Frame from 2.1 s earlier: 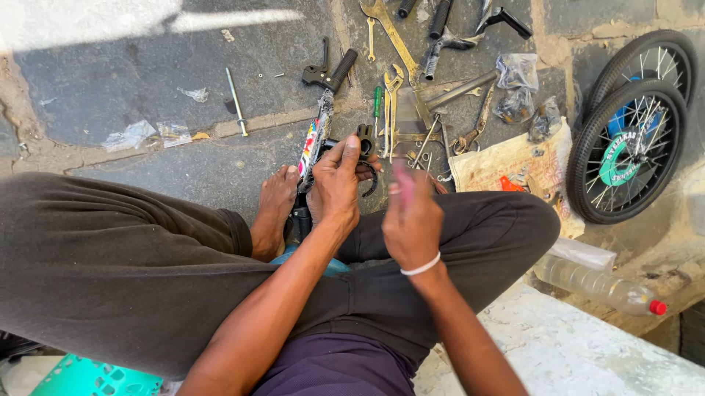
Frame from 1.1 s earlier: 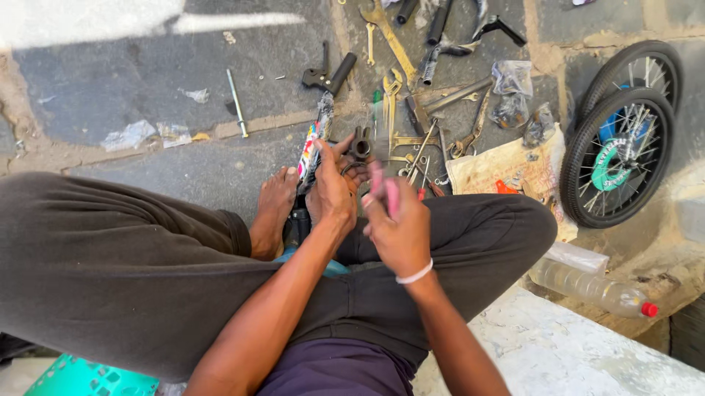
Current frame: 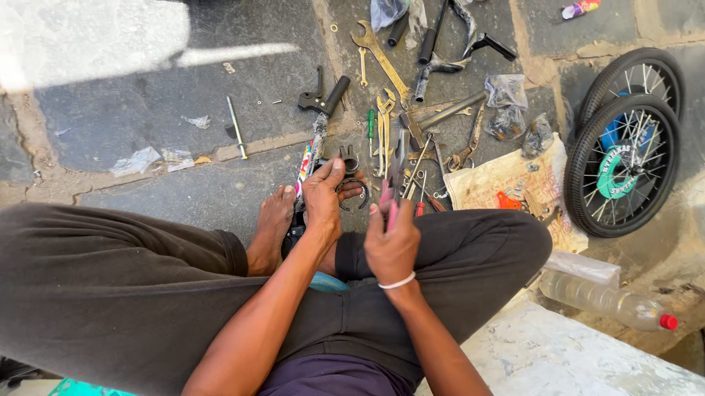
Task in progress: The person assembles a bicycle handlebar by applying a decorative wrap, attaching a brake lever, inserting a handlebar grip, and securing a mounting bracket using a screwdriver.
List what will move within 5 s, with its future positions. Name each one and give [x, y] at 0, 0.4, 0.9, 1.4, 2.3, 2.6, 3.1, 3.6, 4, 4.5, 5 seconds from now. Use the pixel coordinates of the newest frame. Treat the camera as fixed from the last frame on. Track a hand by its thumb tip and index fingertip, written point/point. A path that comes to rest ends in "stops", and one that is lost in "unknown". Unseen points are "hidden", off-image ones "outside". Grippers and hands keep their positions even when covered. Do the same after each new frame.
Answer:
black bicycle handlebar with colorful pad: [307, 163] [306, 162] [308, 159] [306, 159] [307, 160] [312, 154] [318, 116] [236, 6] [240, 46] [220, 91] [215, 98]
pink-handled pliers: [393, 187] [365, 181] [363, 175] [359, 176] [367, 183] [445, 203] [443, 194] [398, 176] stops
black mounting bracket clamp: [348, 161] [347, 161] [347, 158] [341, 158] [342, 153] [343, 154] [307, 121] [267, 84] [230, 51] [278, 139] [275, 144]
left hand: [338, 162]/[347, 158] [312, 154]/[340, 153] [308, 152]/[335, 150] [302, 148]/[332, 150] [310, 147]/[334, 148] [342, 165]/[330, 144] [331, 106]/[316, 121] [265, 97]/[263, 74] [247, 61]/[235, 54] [268, 153]/[269, 141] [270, 162]/[269, 149]
right hand: [368, 209]/[383, 209] [367, 199]/[378, 191] [367, 201]/[374, 190] [365, 198]/[375, 183] [361, 199]/[370, 185] [431, 208]/[430, 203] [459, 180]/[464, 183] [303, 131]/[304, 118] [265, 131]/[261, 118] [287, 139]/[289, 136] [291, 145]/[283, 139]

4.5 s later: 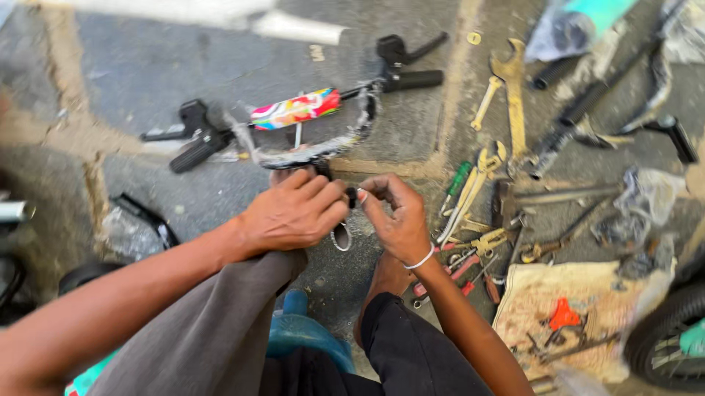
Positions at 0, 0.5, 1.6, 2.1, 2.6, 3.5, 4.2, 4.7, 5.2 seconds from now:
black bicycle handlebar with colorful pad: [295, 112] [285, 121] [291, 121] [292, 118] [331, 125] [312, 124] [342, 116] [343, 103] [332, 106]
red-handled screwdriver: [474, 280] [474, 280] [474, 280] [474, 280] [474, 280] [474, 280] [474, 280] [474, 280] [496, 287]
black mounting bracket clamp: [348, 197] [343, 210] [341, 206] [326, 193] [324, 146] [321, 156] [321, 146] [328, 127] [322, 136]
small silver screw: hidden hidden hidden hidden [336, 158] [329, 150] [332, 146] [339, 125] [333, 136]
left hand: [330, 218]/[335, 203] [327, 233]/[332, 217] [320, 229]/[341, 199] [317, 208]/[326, 186] [326, 166]/[319, 131] [326, 175]/[322, 143] [337, 155]/[326, 133] [339, 141]/[322, 124] [340, 155]/[324, 122]
right hand: [361, 195]/[365, 190] [362, 217]/[355, 207] [374, 207]/[359, 189] [353, 134]/[357, 129] [345, 174]/[344, 163] [333, 166]/[340, 151] [380, 208]/[386, 189] [484, 293]/[493, 281] [475, 287]/[482, 282]

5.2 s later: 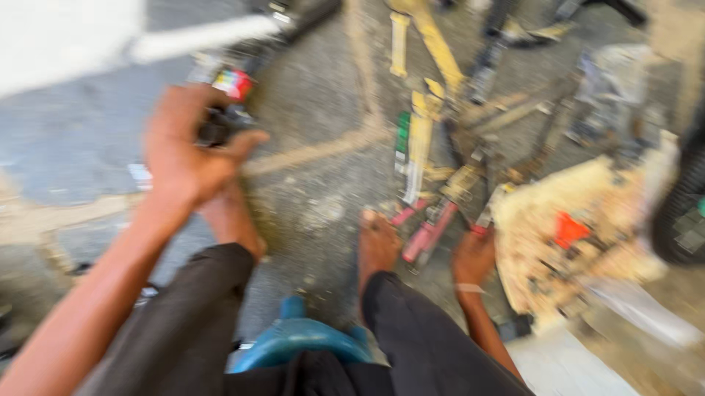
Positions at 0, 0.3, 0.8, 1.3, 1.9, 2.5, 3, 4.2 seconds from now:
red-handled screwdriver: [484, 220] [328, 187] [296, 180] [296, 191] [307, 183] [301, 191] [299, 187] [297, 187]
left hand: [259, 133]/[227, 104] [244, 132]/[224, 114] [236, 133]/[221, 116] [238, 132]/[226, 117] [241, 133]/[227, 119] [237, 134]/[223, 118] [235, 130]/[221, 117] [231, 132]/[217, 116]
right hand: [465, 227]/[471, 221] [328, 206]/[334, 172] [295, 195]/[294, 168] [307, 182]/[288, 195] [294, 198]/[298, 179] [305, 178]/[300, 183] [289, 192]/[290, 183] [303, 178]/[285, 178]

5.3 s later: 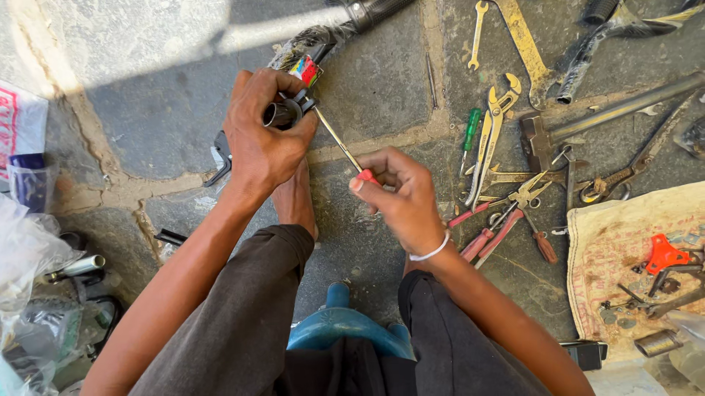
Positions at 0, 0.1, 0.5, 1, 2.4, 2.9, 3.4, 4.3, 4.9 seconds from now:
right hand: [356, 181]/[361, 168] [359, 177]/[362, 164] [361, 170]/[368, 158] [364, 183]/[364, 152] [372, 172]/[357, 168] [367, 178]/[361, 169] [355, 187]/[359, 173] [369, 175]/[359, 166] [361, 183]/[361, 170]

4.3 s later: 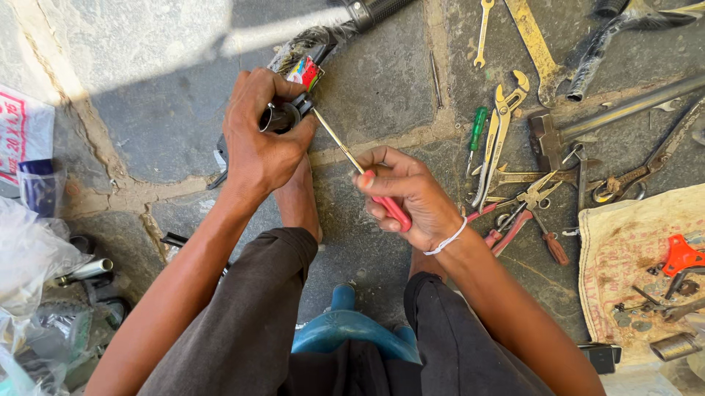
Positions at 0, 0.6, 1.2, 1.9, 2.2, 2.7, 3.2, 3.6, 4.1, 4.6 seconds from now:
red-handled screwdriver: [366, 175] [367, 174] [362, 172] [364, 169] [363, 160] [363, 177] [367, 174] stops
right hand: [369, 173]/[360, 163] [362, 181]/[362, 167] [356, 181]/[354, 170] [357, 184]/[358, 167] [367, 161]/[363, 155] [354, 184]/[362, 161] [365, 180]/[364, 164] [370, 173]/[366, 159] [371, 171]/[366, 161] [359, 183]/[366, 161]

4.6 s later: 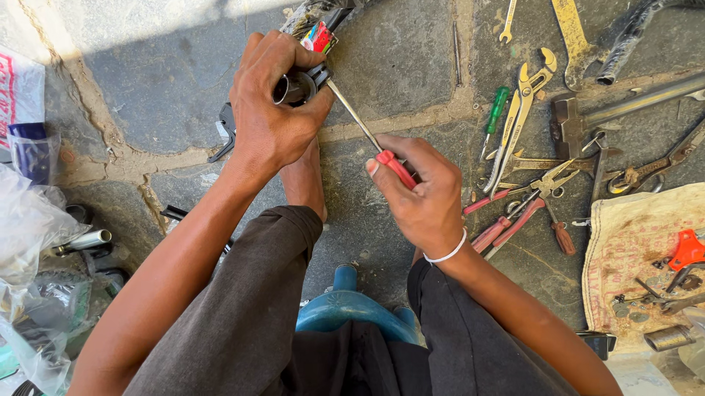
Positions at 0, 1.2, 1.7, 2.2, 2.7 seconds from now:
right hand: [369, 166]/[377, 142] [373, 156]/[381, 133] [380, 152]/[376, 145] [373, 161]/[378, 134] [384, 153]/[364, 148]

